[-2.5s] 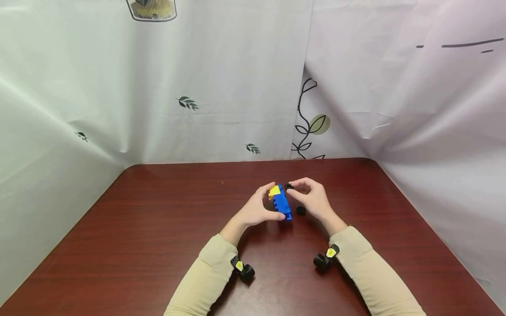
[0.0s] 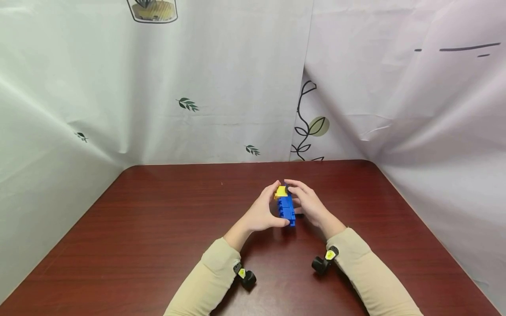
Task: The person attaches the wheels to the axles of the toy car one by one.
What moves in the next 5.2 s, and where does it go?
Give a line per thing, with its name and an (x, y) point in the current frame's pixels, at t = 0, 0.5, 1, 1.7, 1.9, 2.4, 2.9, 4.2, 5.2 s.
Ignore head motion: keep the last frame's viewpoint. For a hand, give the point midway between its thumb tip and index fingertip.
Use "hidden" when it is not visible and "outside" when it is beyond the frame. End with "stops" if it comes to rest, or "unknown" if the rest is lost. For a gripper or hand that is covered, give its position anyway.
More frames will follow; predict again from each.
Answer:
blue and yellow toy car: (285, 205) (286, 206) (286, 206) (286, 206) (286, 207) (286, 206) (280, 204) (274, 205) (273, 205)
black toy wheel: (288, 190) hidden hidden hidden hidden hidden (281, 190) (274, 192) (273, 192)
left hand: (282, 202) (282, 203) (282, 204) (283, 205) (283, 205) (283, 204) (276, 203) (269, 204) (268, 204)
right hand: (284, 185) (283, 182) (282, 184) (283, 183) (284, 184) (287, 181) (287, 188) (293, 214) (285, 197)

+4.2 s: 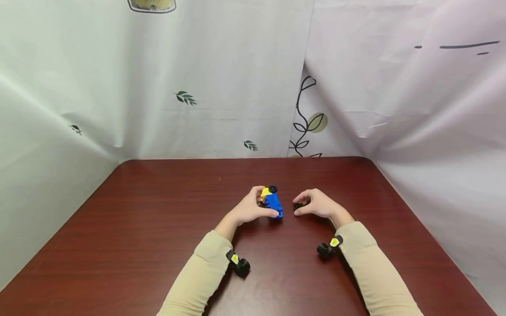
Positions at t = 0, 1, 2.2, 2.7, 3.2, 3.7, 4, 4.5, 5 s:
blue and yellow toy car: (272, 201) (271, 201) (270, 196) (272, 195) (272, 191) (272, 192) (272, 192) (271, 188) (264, 183)
black toy wheel: (273, 189) (272, 188) (270, 185) (272, 181) (271, 177) (271, 178) (271, 178) (269, 175) (260, 175)
black toy wheel: (298, 207) hidden (276, 193) (278, 194) (279, 192) (280, 195) (280, 195) (278, 189) (272, 179)
left hand: (268, 201) (266, 200) (265, 195) (267, 191) (266, 188) (268, 191) (268, 190) (266, 186) (257, 182)
right hand: (292, 210) (283, 193) (277, 197) (277, 192) (273, 186) (275, 187) (276, 186) (279, 182) (273, 191)

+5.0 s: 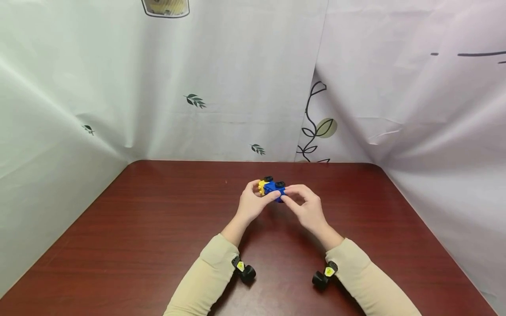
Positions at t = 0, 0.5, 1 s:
blue and yellow toy car: (272, 188) (281, 184) (284, 189)
black toy wheel: (268, 179) (270, 190) (272, 197)
black toy wheel: (281, 184) (293, 187) (294, 197)
right hand: (281, 196) (297, 186) (295, 192)

